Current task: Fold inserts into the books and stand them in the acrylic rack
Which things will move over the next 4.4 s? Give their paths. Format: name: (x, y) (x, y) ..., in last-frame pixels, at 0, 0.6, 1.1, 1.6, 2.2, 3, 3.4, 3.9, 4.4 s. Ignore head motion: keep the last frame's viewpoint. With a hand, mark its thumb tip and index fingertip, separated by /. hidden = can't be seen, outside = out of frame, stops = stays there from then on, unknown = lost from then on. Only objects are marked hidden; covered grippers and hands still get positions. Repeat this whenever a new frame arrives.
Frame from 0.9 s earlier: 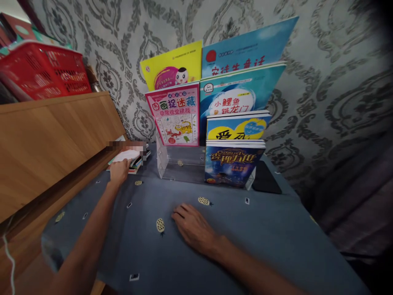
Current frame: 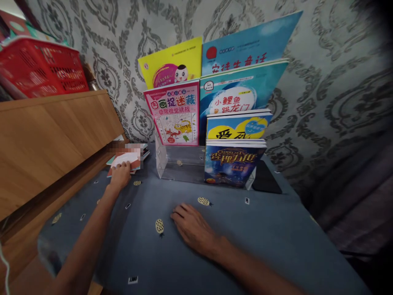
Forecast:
reddish-brown picture puzzle book: (125, 160) (127, 155) (124, 152) (129, 159) (128, 164) (129, 169) (130, 170) (130, 172) (128, 178)
left hand: (127, 172)/(129, 165) (129, 164)/(130, 163) (126, 158)/(123, 158) (125, 175)/(130, 162) (129, 182)/(132, 169) (133, 170)/(127, 161) (134, 172)/(127, 163) (130, 173)/(127, 167) (128, 181)/(124, 174)

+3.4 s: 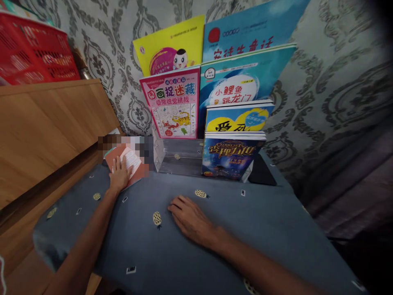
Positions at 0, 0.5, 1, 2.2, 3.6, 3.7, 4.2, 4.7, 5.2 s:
reddish-brown picture puzzle book: (127, 164) (127, 166) (126, 172) (133, 189) (139, 206) (140, 206) (148, 218) (171, 222) (202, 227)
left hand: (131, 165)/(124, 156) (127, 167)/(123, 160) (125, 175)/(121, 167) (134, 185)/(131, 174) (141, 192)/(138, 181) (141, 193)/(138, 182) (150, 204)/(147, 189) (175, 208)/(171, 190) (206, 212)/(198, 192)
right hand: (173, 212)/(168, 215) (173, 213)/(169, 215) (172, 213)/(169, 215) (172, 214)/(171, 214) (199, 210)/(191, 207) (198, 210)/(191, 207) (199, 209)/(191, 206) (209, 201)/(203, 199) (219, 194)/(210, 191)

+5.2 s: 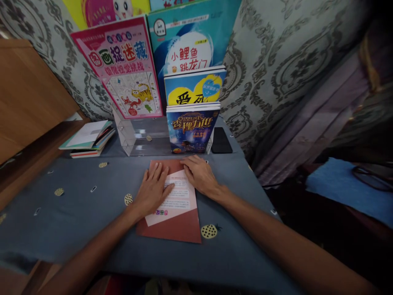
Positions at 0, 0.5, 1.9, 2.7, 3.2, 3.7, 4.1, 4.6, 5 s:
reddish-brown picture puzzle book: (171, 197) (173, 198) (172, 196) (172, 196) (173, 195) (173, 194) (172, 185) stops
left hand: (173, 184)/(168, 168) (171, 175)/(173, 167) (177, 174)/(179, 165) (189, 187)/(195, 177) (188, 242)/(201, 219) (189, 239)/(201, 222) (190, 224)/(198, 210) (188, 223)/(199, 215) (187, 224)/(200, 222)
right hand: (185, 166)/(178, 165) (175, 175)/(169, 168) (196, 161)/(188, 154) (194, 164)/(186, 160) (194, 164)/(186, 161) (194, 165)/(185, 161) (193, 165)/(185, 162) (190, 168)/(185, 163) (190, 171)/(186, 166)

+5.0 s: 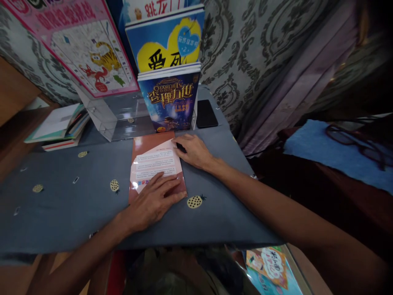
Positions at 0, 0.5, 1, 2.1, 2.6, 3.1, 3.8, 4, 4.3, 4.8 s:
reddish-brown picture puzzle book: (156, 166) (155, 169) (155, 178) (155, 168) (155, 169) (154, 169) (151, 173) (146, 172) (139, 167) (143, 154)
left hand: (173, 199)/(186, 195) (148, 173)/(147, 158) (162, 193)/(165, 168) (162, 173)/(164, 158) (178, 170)/(186, 162) (180, 195)/(193, 186) (177, 199)/(178, 182) (165, 195)/(165, 191) (129, 166)/(134, 175) (82, 119)/(100, 139)
right hand: (175, 149)/(171, 145) (169, 157)/(162, 154) (155, 153)/(133, 145) (182, 144)/(175, 141) (184, 148)/(174, 143) (184, 150)/(175, 143) (180, 158)/(172, 152) (177, 157)/(172, 155) (184, 146)/(171, 155) (170, 169)/(172, 172)

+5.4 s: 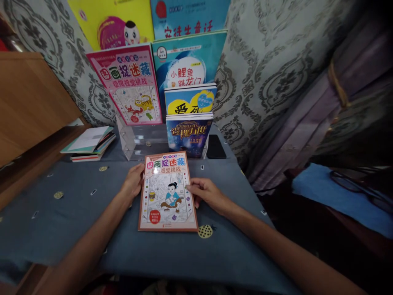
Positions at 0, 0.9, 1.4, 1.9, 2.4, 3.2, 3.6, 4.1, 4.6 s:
reddish-brown picture puzzle book: (167, 189) (164, 200) (163, 201) (163, 201) (162, 200) stops
left hand: (150, 163)/(149, 167) (145, 169)/(150, 169) (144, 171)/(152, 170) (144, 171)/(151, 171) (152, 173)/(157, 170) (174, 219)/(189, 222) (163, 227)/(181, 227) (133, 217)/(145, 205) (134, 213)/(143, 201)
right hand: (184, 187)/(186, 192) (180, 187)/(182, 195) (149, 177)/(147, 178) (171, 177)/(167, 172) (183, 171)/(177, 170) (181, 177)/(174, 171) (181, 178)/(175, 173) (144, 255)/(135, 257) (151, 256)/(144, 245)

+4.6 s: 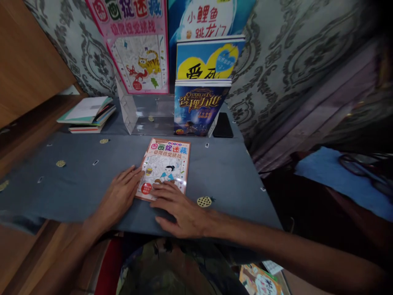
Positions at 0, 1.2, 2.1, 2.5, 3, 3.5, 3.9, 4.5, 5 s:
reddish-brown picture puzzle book: (165, 170) (159, 169) (158, 169) (158, 169) (158, 169) (158, 169) (156, 170) (155, 165) (157, 162)
left hand: (137, 183)/(146, 173) (189, 156)/(183, 157) (189, 155)/(183, 159) (188, 155)/(183, 159) (189, 155)/(183, 159) (189, 157)/(183, 159) (187, 157)/(182, 159) (174, 157)/(177, 149) (170, 191)/(177, 171)
right hand: (155, 218)/(148, 209) (204, 136)/(197, 140) (206, 136)/(198, 139) (206, 137)/(198, 140) (207, 136)/(199, 139) (197, 147)/(192, 147) (193, 156)/(191, 157) (182, 149)/(180, 144) (181, 150)/(177, 141)

